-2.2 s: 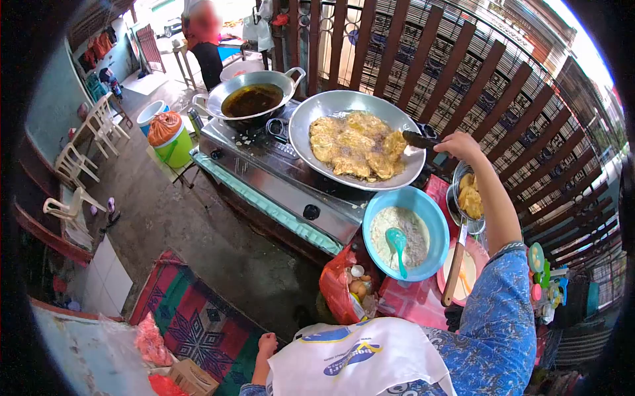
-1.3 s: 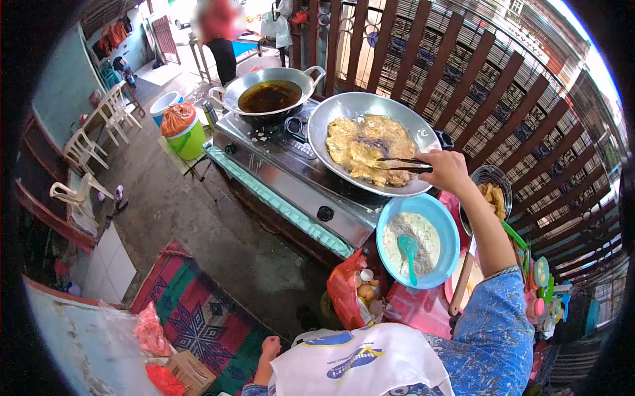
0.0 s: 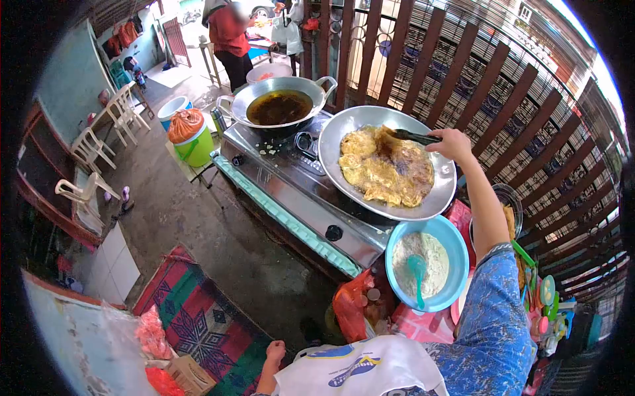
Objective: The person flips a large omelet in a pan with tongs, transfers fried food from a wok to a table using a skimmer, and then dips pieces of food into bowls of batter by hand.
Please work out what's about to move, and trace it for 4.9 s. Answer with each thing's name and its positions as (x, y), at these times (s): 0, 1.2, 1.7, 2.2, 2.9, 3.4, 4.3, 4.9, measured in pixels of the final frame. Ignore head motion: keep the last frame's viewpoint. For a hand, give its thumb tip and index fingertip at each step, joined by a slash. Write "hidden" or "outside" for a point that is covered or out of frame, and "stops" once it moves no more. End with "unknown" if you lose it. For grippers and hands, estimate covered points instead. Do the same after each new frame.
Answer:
black tongs: (417, 138) (429, 164) (439, 152) (428, 176) (416, 190) (420, 184) (382, 176) (405, 163)
right hand: (430, 148)/(431, 133) (441, 164)/(448, 167) (455, 165)/(454, 148) (447, 186)/(446, 171) (431, 202)/(432, 182) (439, 190)/(441, 187) (395, 186)/(398, 168) (419, 174)/(427, 167)

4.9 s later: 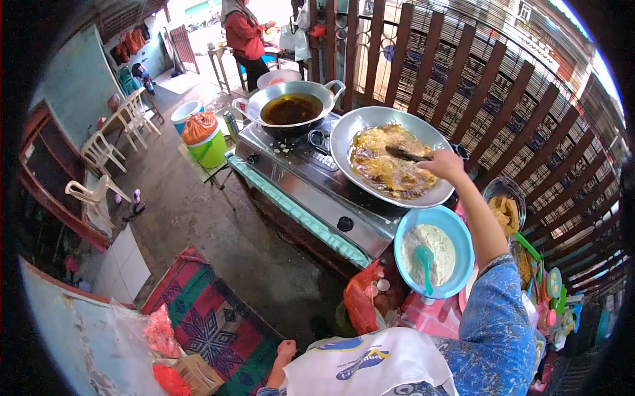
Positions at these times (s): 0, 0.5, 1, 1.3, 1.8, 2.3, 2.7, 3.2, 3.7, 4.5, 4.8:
black tongs: (409, 155) (390, 151) (400, 138) (402, 131) (395, 152) (408, 143) (416, 162) (428, 140) (553, 248) (536, 271) (529, 278)
wire skimmer with wooden handle: (501, 218) (501, 218) (501, 218) (501, 218) (501, 218) (501, 218) (501, 218) (501, 218) (501, 218) (545, 248) (547, 258)
pile of golden fried fritters: (503, 215) (503, 215) (503, 215) (503, 215) (503, 215) (503, 215) (503, 215) (503, 215) (503, 215) (508, 220) (515, 223)
left hand: (294, 339)/(293, 340) (295, 339)/(295, 340) (294, 337)/(294, 339) (293, 338)/(294, 339) (292, 341)/(292, 342) (291, 336)/(292, 338) (287, 330)/(287, 332) (339, 309)/(335, 317) (443, 326)/(442, 327) (481, 302)/(475, 302) (484, 309)/(478, 306)
right hand: (422, 165)/(430, 159) (405, 160)/(405, 149) (411, 149)/(415, 136) (416, 142)/(421, 137) (407, 160)/(411, 149) (417, 158)/(424, 145) (421, 173)/(435, 159) (434, 162)/(430, 177) (551, 260)/(539, 266) (534, 276)/(539, 271) (519, 287)/(514, 286)

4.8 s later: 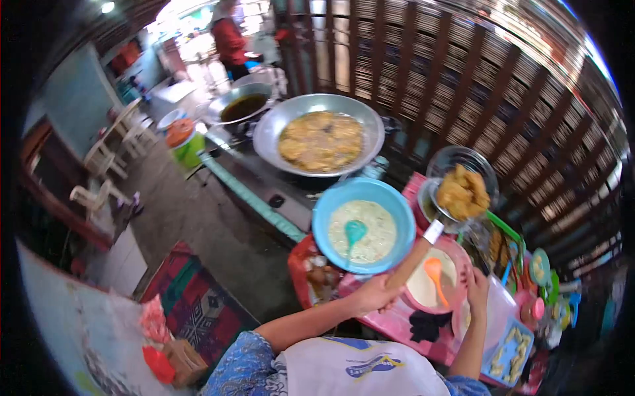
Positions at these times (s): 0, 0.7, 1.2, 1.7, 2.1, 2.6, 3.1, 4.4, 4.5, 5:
wire skimmer with wooden handle: (444, 210) (123, 206) (104, 175) (100, 144) (115, 126) (131, 103) (139, 87) (178, 50) (182, 48) (193, 41)
pile of golden fried fritters: (462, 192) (244, 141) (135, 154) (116, 142) (132, 125) (149, 104) (158, 91) (191, 56) (193, 54) (204, 44)
left hand: (403, 285)/(399, 282) (132, 293)/(138, 295) (109, 223)/(114, 225) (103, 174)/(109, 176) (103, 149)/(106, 149) (137, 188)/(136, 192) (134, 135)/(134, 136) (181, 78)/(180, 80) (184, 72)/(184, 74) (193, 56)/(194, 57)
right hand: (468, 266)/(464, 264) (163, 240)/(166, 234) (113, 197)/(116, 199) (108, 166)/(111, 166) (121, 136)/(122, 137) (137, 112)/(138, 112) (145, 96)/(147, 97) (182, 58)/(183, 59) (185, 56)/(186, 57) (195, 47)/(196, 48)

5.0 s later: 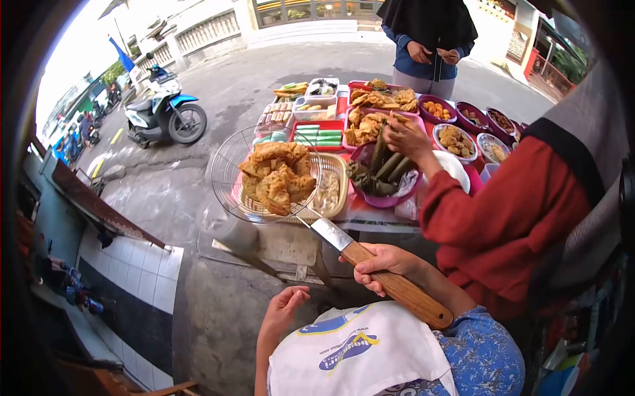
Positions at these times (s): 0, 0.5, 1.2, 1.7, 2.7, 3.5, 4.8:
wire skimmer with wooden handle: (309, 216) (383, 124) (431, 118) (434, 122) hidden (430, 107) (437, 115)
pile of golden fried fritters: (278, 176) (369, 101) (418, 108) (403, 122) (396, 128) stops
left hand: (302, 290)/(309, 290) (299, 200)/(305, 201) (373, 101)/(374, 107) (387, 102)/(380, 103) (384, 109)/(374, 104) (386, 102)/(381, 97) (405, 100)/(403, 87)
right hand: (360, 265)/(345, 258) (407, 165)/(397, 161) (443, 151)/(445, 148) (447, 160)/(449, 156) unknown

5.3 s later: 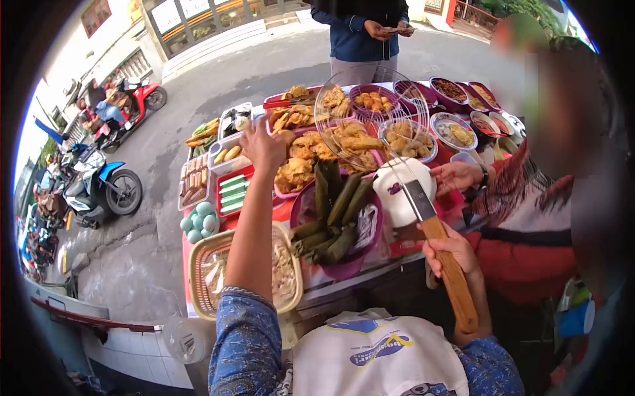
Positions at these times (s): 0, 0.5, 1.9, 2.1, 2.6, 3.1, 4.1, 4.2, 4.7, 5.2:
wire skimmer with wooden handle: (399, 168) (415, 364) hidden hidden hidden hidden hidden hidden hidden (618, 198)
small golden fritter piece: (357, 141) (387, 326) hidden hidden hidden hidden hidden hidden hidden (612, 190)
left hand: (279, 139)/(271, 117) (249, 246)/(237, 229) outside (542, 393)/(537, 394) (575, 358)/(572, 359) unknown
right hand: (435, 242)/(423, 229) outside unknown

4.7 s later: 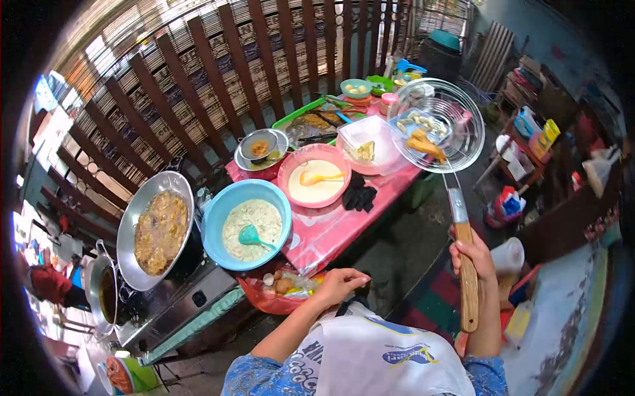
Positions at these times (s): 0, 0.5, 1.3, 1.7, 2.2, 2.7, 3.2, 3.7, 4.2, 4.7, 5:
black tongs: (332, 117) (332, 117) (332, 117) (329, 116) (326, 115) (323, 114) (331, 91) (317, 113) (177, 171) (172, 208) (169, 226)
wire skimmer with wooden handle: (451, 178) (365, 103) (342, 96) (346, 75) (284, 111) (275, 149) (269, 159) (200, 268) (141, 355) (106, 329) (103, 306)
small golden fritter piece: (425, 146) (340, 100) (314, 120) (314, 120) (314, 120) (314, 120) (314, 120) hidden hidden hidden hidden
left hand: (366, 277)/(366, 278) (387, 189)/(385, 198) (384, 162)/(381, 162) (384, 123)/(387, 127) (362, 154)/(355, 159) (378, 181)/(366, 190) (375, 204)/(361, 210) (342, 311)/(323, 311) (277, 377)/(262, 377) (200, 379)/(195, 376) (176, 366)/(173, 360)
right hand: (459, 239)/(454, 226) (384, 129)/(383, 125) (371, 115)/(367, 106) (362, 105)/(358, 104) (338, 119)/(340, 120) (331, 127)/(331, 124) (333, 97)/(336, 93) (325, 109)/(310, 100) (195, 154)/(210, 155) (186, 194)/(162, 194) (182, 212)/(161, 211)

